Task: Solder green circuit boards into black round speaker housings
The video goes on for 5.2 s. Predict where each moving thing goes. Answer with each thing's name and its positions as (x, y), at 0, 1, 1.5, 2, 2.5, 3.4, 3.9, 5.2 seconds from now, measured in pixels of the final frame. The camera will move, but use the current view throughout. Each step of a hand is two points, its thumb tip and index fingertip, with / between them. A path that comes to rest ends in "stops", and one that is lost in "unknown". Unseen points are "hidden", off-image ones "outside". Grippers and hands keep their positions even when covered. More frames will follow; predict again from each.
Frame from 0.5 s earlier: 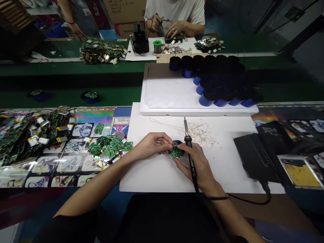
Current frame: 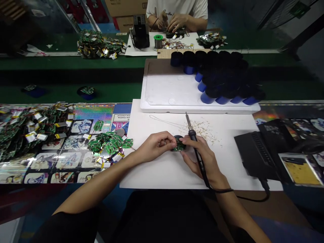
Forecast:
black soldering iron: (195, 146) (199, 142) (218, 147) (211, 157) (209, 157) (216, 144) (195, 146) (219, 175)
right hand: (183, 151)/(182, 141) (186, 147)/(185, 142) (211, 146)/(213, 142) (207, 157)/(205, 153) (203, 157)/(202, 153) (217, 151)/(214, 134) (181, 151)/(181, 142) (216, 172)/(215, 165)

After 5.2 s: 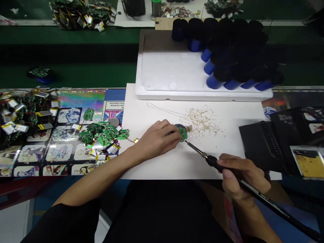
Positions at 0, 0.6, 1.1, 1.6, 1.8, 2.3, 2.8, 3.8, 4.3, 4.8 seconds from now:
black soldering iron: (224, 169) (214, 169) (214, 169) (241, 168) (241, 151) (215, 140) (217, 140) hidden hidden (231, 144)
green circuit board: (182, 134) (182, 133) (182, 134) (183, 133) (182, 134) (125, 87) (88, 62) (63, 66) stops
round black and blue speaker housing: (181, 131) (181, 131) (181, 132) (180, 131) (179, 132) (129, 92) (91, 66) (66, 71) stops
green circuit board: hidden hidden hidden hidden hidden hidden hidden hidden (83, 114) (132, 109)
round black and blue speaker housing: (215, 78) (215, 78) (215, 78) (215, 78) (215, 78) (215, 78) (215, 78) (175, 132) (170, 139) (170, 139)
left hand: (180, 139)/(179, 139) (180, 139)/(179, 139) (180, 139)/(180, 138) (178, 139)/(179, 139) (180, 145)/(180, 139) (127, 106)/(118, 98) (100, 70)/(95, 64) (172, 143)/(171, 136) (89, 112)/(88, 107) (133, 107)/(126, 104)
right hand: (220, 166)/(220, 159) (210, 165)/(207, 161) (209, 165)/(205, 164) (242, 164)/(236, 162) (239, 146)/(238, 145) (212, 141)/(212, 134) (214, 140)/(215, 135) unknown

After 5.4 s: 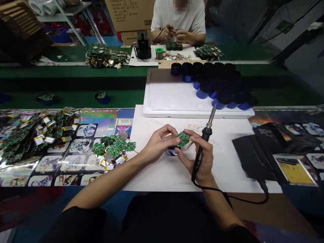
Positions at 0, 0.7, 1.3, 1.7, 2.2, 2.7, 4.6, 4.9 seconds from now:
black soldering iron: (203, 145) (224, 145) (198, 152) (197, 152) (198, 151) (200, 144) (223, 154) (214, 156)
green circuit board: (183, 139) (199, 143) (180, 150) (179, 147) stops
round black and blue speaker housing: (172, 150) (173, 148) (178, 143) stops
left hand: (183, 140)/(174, 137) (166, 151)/(177, 137) (178, 141)/(177, 139) (178, 145)/(176, 147) (178, 145)/(177, 147) (179, 148)/(180, 149) (175, 148)/(176, 150) (174, 148)/(176, 151)
right hand: (177, 150)/(191, 138) (196, 152)/(212, 140) (181, 157)/(188, 148) (183, 155)/(184, 149) (183, 155)/(185, 149) (183, 147)/(189, 143) (224, 150)/(219, 149) (213, 154)/(212, 150)

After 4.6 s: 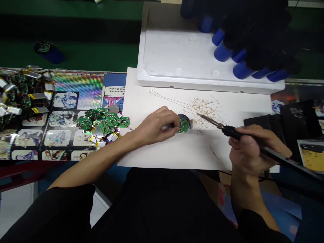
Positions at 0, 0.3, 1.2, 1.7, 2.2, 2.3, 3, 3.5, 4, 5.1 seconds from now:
black soldering iron: (242, 138) (228, 140) (219, 139) (219, 139) (243, 126) (226, 129) (207, 126) (209, 129) (241, 153) (224, 156)
left hand: (177, 126)/(178, 129) (176, 126)/(178, 129) (176, 126)/(177, 130) (176, 126)/(177, 129) (176, 126)/(178, 130) (176, 126)/(178, 130) (185, 132)/(184, 131) (183, 130)/(183, 129) stops
right hand: (244, 132)/(236, 131) (227, 136)/(226, 132) (214, 136)/(214, 133) (214, 138)/(214, 134) (242, 133)/(245, 116) (207, 132)/(210, 122) (187, 133)/(191, 122) (193, 134)/(192, 127) (233, 146)/(235, 142) (218, 149)/(219, 152)

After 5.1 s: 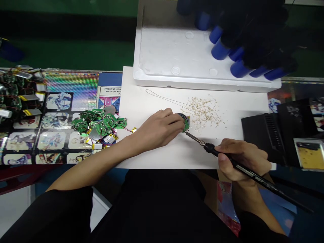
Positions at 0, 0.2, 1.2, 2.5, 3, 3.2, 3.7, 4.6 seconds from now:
black soldering iron: (223, 157) (223, 157) (251, 149) (217, 132) (223, 132) (226, 132) (234, 130) (237, 138)
green circuit board: (186, 124) (186, 124) (186, 124) (87, 38) outside (53, 32) stops
round black and blue speaker housing: (183, 121) (183, 121) (183, 121) (94, 46) (95, 3) (58, 40) stops
round black and blue speaker housing: (221, 49) (221, 49) (221, 49) (221, 49) (221, 49) (221, 49) (205, 65) (168, 131)
left hand: (183, 129)/(181, 130) (183, 129)/(181, 129) (182, 129)/(181, 130) (100, 59)/(87, 49) (114, 22)/(113, 16) (194, 34)/(201, 24) (200, 82)/(197, 71) (115, 116)/(109, 112)
right hand: (216, 150)/(218, 152) (216, 149)/(216, 153) (246, 144)/(241, 143) (214, 132)/(214, 125) (217, 133)/(221, 127) (221, 130)/(225, 126) (227, 129)/(227, 119) (219, 132)/(222, 127)

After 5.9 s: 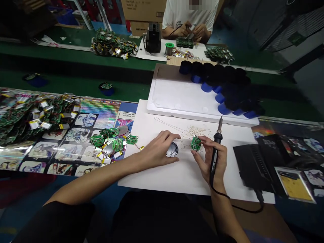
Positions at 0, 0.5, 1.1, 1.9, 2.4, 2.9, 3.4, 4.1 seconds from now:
black soldering iron: (216, 149) (212, 149) (194, 154) (201, 147) (223, 151) (222, 158) (211, 164) (210, 164)
green circuit board: (196, 143) (194, 144) (180, 151) (180, 151) (181, 149) stops
round black and blue speaker housing: (172, 149) (184, 146) (179, 146) stops
left hand: (177, 160)/(181, 139) (182, 151)/(183, 151) (179, 148)/(178, 148) (180, 149)/(178, 149) (177, 150)/(177, 153) stops
right hand: (193, 151)/(206, 146) (191, 152)/(203, 147) (180, 158)/(182, 151) (182, 149)/(190, 145) (224, 154)/(221, 138) (221, 156)/(218, 152) (206, 164)/(204, 158) (206, 163)/(204, 159)

